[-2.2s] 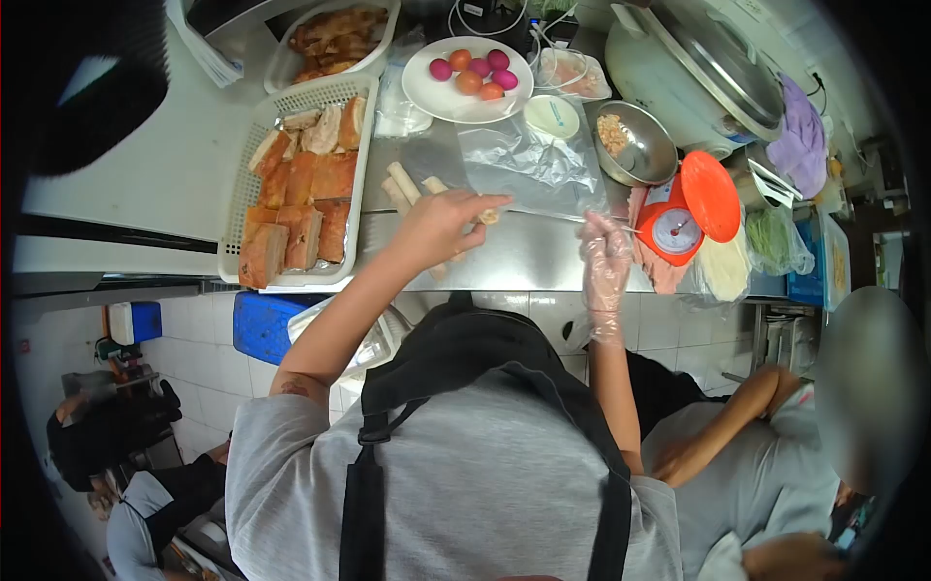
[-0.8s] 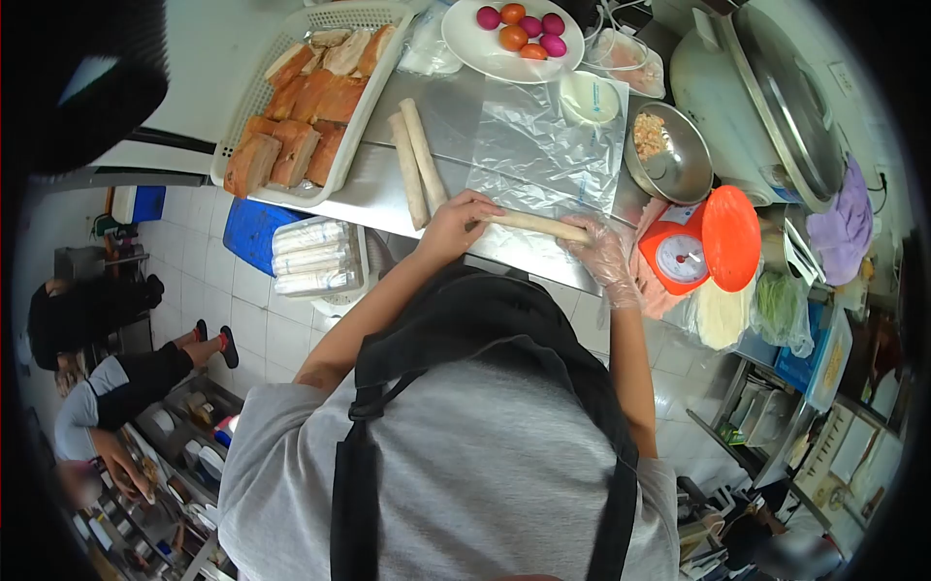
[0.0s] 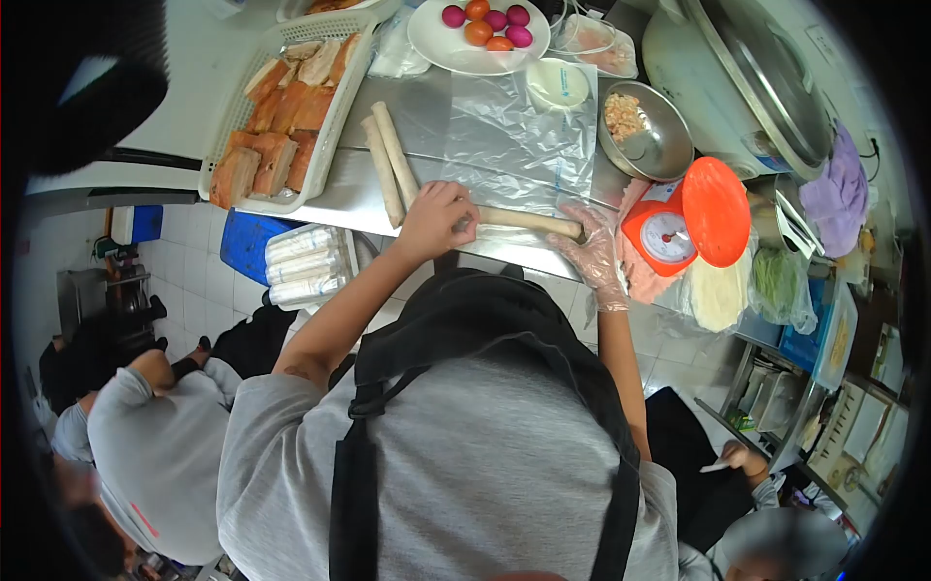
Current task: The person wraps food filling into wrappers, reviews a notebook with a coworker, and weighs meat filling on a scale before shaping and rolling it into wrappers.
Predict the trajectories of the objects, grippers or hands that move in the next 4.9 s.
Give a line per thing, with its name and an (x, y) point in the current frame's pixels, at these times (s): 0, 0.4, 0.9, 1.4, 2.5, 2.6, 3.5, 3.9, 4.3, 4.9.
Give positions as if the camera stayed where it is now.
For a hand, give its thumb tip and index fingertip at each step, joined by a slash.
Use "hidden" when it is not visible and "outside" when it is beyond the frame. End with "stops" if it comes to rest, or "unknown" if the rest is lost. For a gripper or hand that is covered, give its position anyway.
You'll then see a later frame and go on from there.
uncooked spring roll: (521, 219) (520, 220) (531, 223) (531, 201) (513, 191) (510, 190) (511, 215) (503, 211) (485, 201) (485, 201)
clear plastic sheet: (519, 153) (522, 149) (532, 153) (533, 130) (521, 126) (521, 126) (522, 148) (518, 148) (511, 143) (516, 139)
left hand: (472, 230)/(475, 221) (477, 242)/(481, 234) (494, 241)/(496, 233) (498, 185)/(495, 176) (488, 198)/(500, 185) (484, 195)/(496, 180) (465, 215)/(471, 187) (451, 202)/(450, 189) (414, 156)/(385, 129) (425, 163)/(400, 126)
right hand: (547, 241)/(563, 211) (547, 256)/(564, 216) (552, 252)/(567, 215) (569, 220)/(578, 203) (530, 199)/(533, 178) (515, 203)/(516, 183) (553, 241)/(565, 222) (565, 235)/(576, 223) (553, 228)/(553, 210) (512, 203)/(532, 157)

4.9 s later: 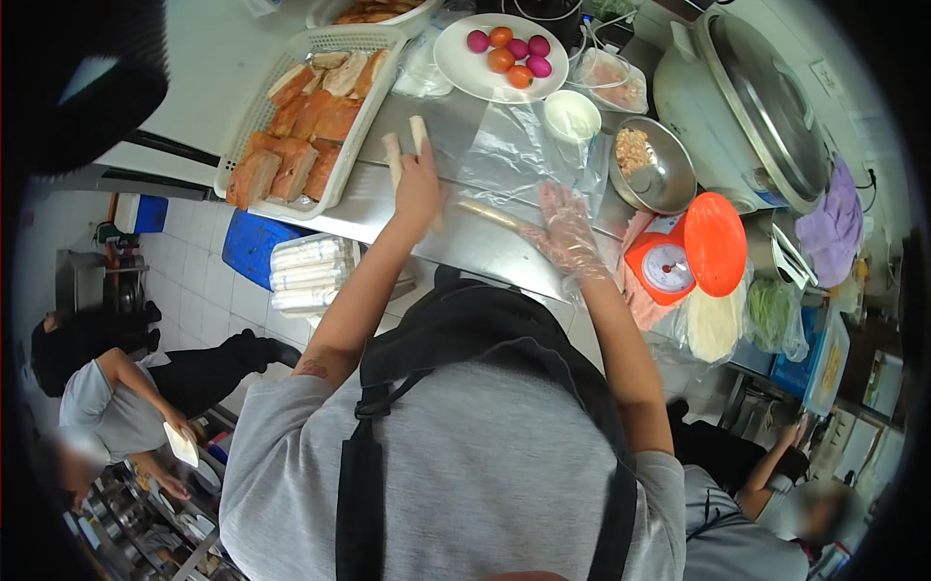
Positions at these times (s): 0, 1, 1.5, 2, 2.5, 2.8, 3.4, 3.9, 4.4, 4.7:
uncooked spring roll: (503, 219) (503, 219) (510, 230) (516, 228) (504, 220) (504, 220) (504, 220) (510, 222) (532, 196) (529, 192)
uncooked spring roll: (428, 171) (519, 215) (516, 218) (517, 224) (507, 212) (507, 212) (507, 212) (514, 215) (534, 192) (531, 188)
uncooked spring roll: (400, 180) (400, 180) (400, 180) (400, 180) (399, 182) (419, 188) (527, 202) (522, 209) (534, 198) (532, 191)
clear plastic sheet: (532, 167) (534, 170) (532, 175) (534, 181) (528, 185) (524, 184) (536, 190) stops
left hand: (442, 183)/(421, 145) (482, 223)/(498, 196) (484, 235)/(503, 204) (486, 212)/(484, 207) (432, 190)/(407, 153) (425, 198)/(417, 171) (496, 197)/(508, 184) (498, 224)/(513, 193) (512, 191)/(507, 184) (515, 161)/(519, 137)
right hand: (524, 228)/(545, 185) (556, 251)/(564, 222) (551, 260)/(550, 224) (558, 247)/(569, 249) (570, 224)/(577, 213) (538, 214)/(541, 189) (561, 229)/(561, 202) (544, 242)/(551, 209) (570, 211)/(575, 207) (574, 194)/(582, 189)

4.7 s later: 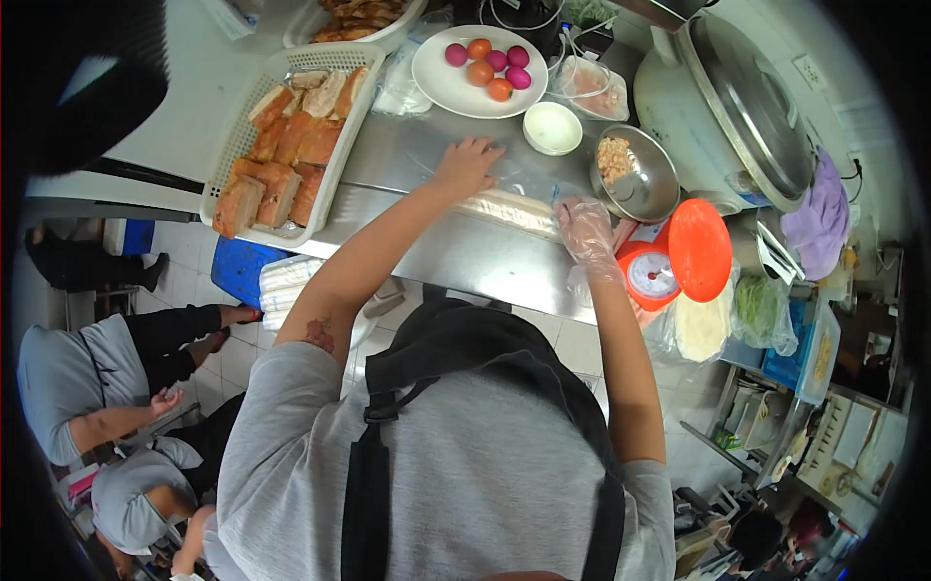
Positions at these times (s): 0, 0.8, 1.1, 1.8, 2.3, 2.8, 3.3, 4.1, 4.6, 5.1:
uncooked spring roll: (512, 215) (469, 252) (368, 304) (254, 323) hidden hidden hidden hidden hidden hidden
uncooked spring roll: (514, 211) (472, 247) (371, 299) (254, 321) hidden hidden hidden hidden hidden hidden
uncooked spring roll: (515, 206) (492, 220) (421, 260) (285, 313) hidden hidden hidden hidden hidden hidden
clear plastic sheet: (515, 200) (497, 219) (436, 255) (293, 316) (302, 311) (302, 311) (302, 311) hidden hidden hidden
round spring roll wrapper: hidden hidden hidden hidden hidden (707, 319) (707, 319) (726, 311) (794, 328) (562, 222)
green leaf strip: hidden hidden hidden hidden hidden hidden hidden (748, 289) (795, 273) (604, 179)
left hand: (497, 178)/(500, 153) (474, 227)/(480, 199) (403, 266)/(394, 262) (269, 317)/(259, 314) (271, 305)/(256, 296) (478, 290)/(486, 283) (575, 289)/(583, 260) (427, 166)/(422, 151) (627, 222)/(640, 160) (594, 206)/(597, 196)
right hand: (557, 208)/(564, 202) (506, 236)/(496, 202) (447, 271)/(446, 249) (302, 311)/(303, 300) (335, 324)/(338, 317) (628, 334)/(625, 328) (711, 309)/(714, 305) (759, 321)/(761, 315) (829, 314)/(825, 300) (625, 217)/(637, 198)

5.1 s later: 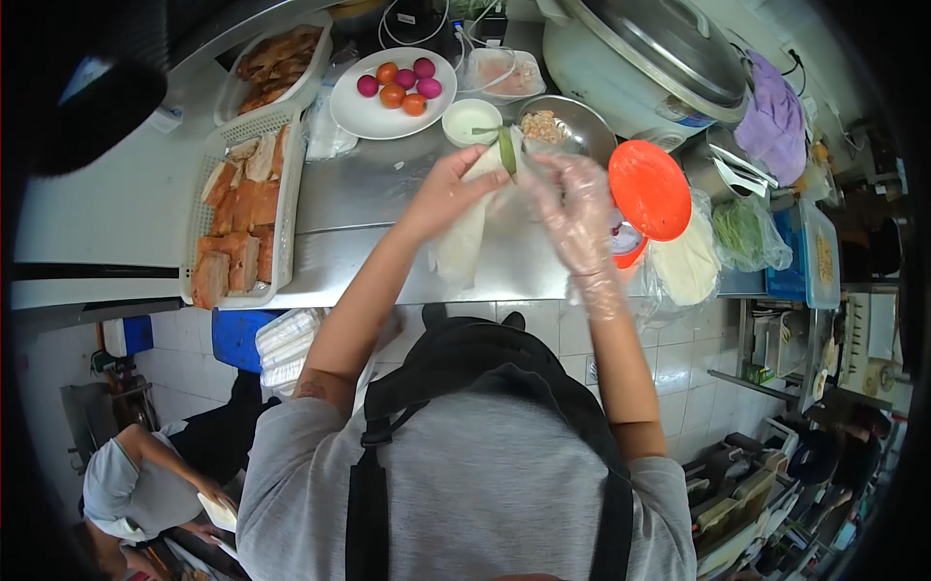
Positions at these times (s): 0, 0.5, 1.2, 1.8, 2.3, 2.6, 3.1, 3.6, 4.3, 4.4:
round spring roll wrapper: (473, 203) (508, 245) (528, 233) (474, 252) (443, 232) stops
green leaf strip: (506, 150) (551, 179) (709, 241) hidden hidden hidden hidden hidden hidden hidden
portion of minced meat filling: hidden hidden hidden hidden hidden (534, 126) (541, 125) (546, 137) (568, 120) (596, 111)
left hand: (506, 179)/(510, 169) (542, 212)/(541, 198) (523, 190)/(530, 189) (494, 255)/(511, 211) (425, 256)/(411, 215) (480, 199)/(470, 163) (528, 145)/(517, 126) (529, 140)/(521, 122) (529, 141)/(515, 129) (517, 149)/(501, 138)
right hand: (536, 177)/(544, 155) (562, 198)/(569, 182) (725, 245)/(721, 235) (536, 258)/(546, 204) (501, 235)/(506, 225) (547, 128)/(550, 122) (538, 138)/(552, 132) (540, 152)/(551, 148) (553, 115)/(568, 118) (585, 105)/(597, 111)

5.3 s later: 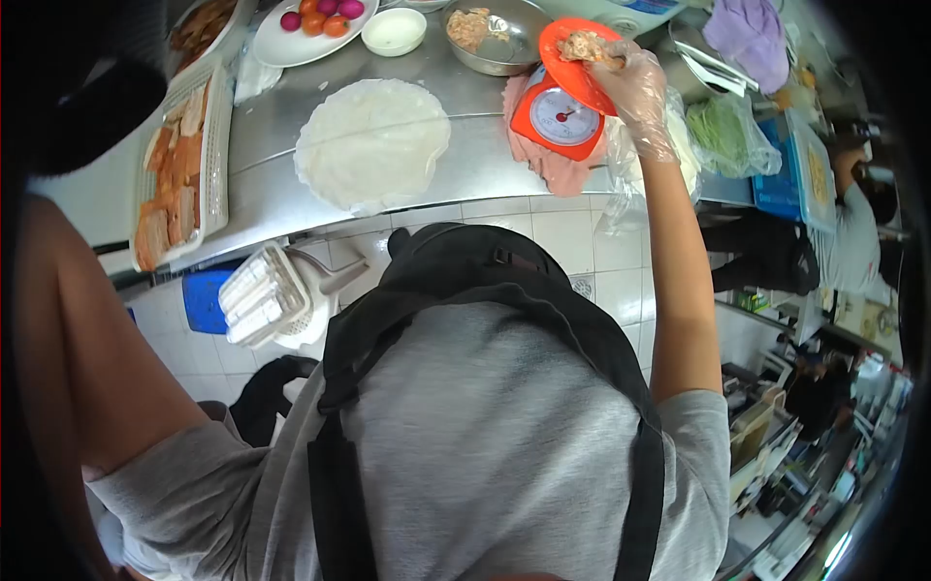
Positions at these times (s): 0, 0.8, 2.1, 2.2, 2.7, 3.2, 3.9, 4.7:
right hand: (594, 63)/(611, 47) (640, 56)/(640, 47) (599, 70)/(610, 60) (595, 75)/(609, 67) (645, 46)/(645, 38) outside (624, 28)/(621, 15) (613, 29)/(610, 22)

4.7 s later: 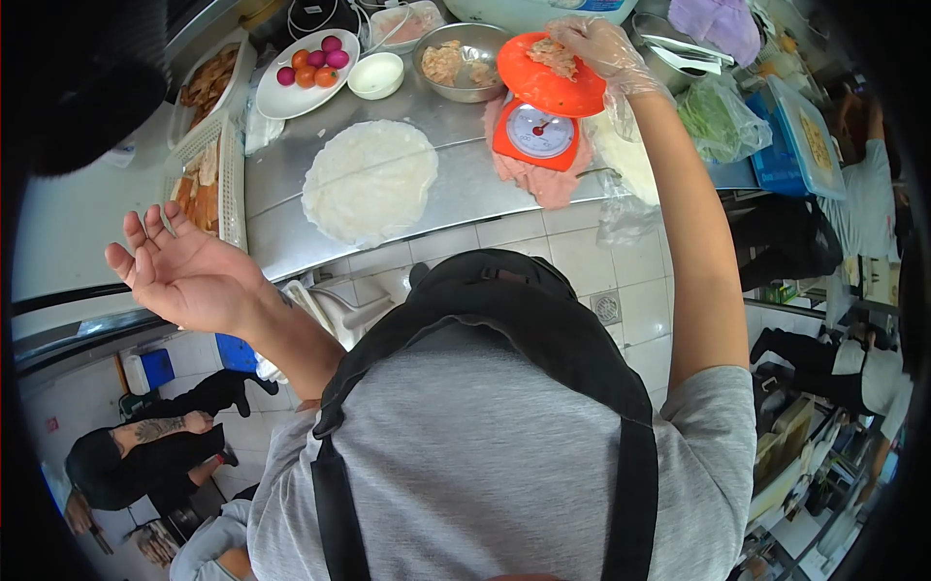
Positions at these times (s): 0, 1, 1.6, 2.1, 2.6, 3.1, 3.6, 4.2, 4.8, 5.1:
portion of minced meat filling: (553, 57) (379, 147) (340, 185) (340, 185) (337, 185) (334, 184) (344, 183) (351, 181) (356, 178) (361, 174)
left hand: (140, 259)/(121, 246) (329, 221)/(328, 199) (324, 190)/(320, 171) (316, 190)/(314, 177) (315, 194)/(314, 175) (316, 196)/(314, 180) (321, 195)/(318, 174) (328, 189)/(328, 177) (335, 186)/(331, 169) (336, 184)/(332, 167)
right hand: (555, 33)/(556, 27) (350, 159)/(355, 141) (338, 188)/(332, 164) (328, 191)/(329, 176) (328, 192)/(332, 170) (316, 196)/(316, 183) (349, 187)/(349, 169) (342, 184)/(351, 169) (353, 179)/(348, 165) (363, 175)/(356, 158)

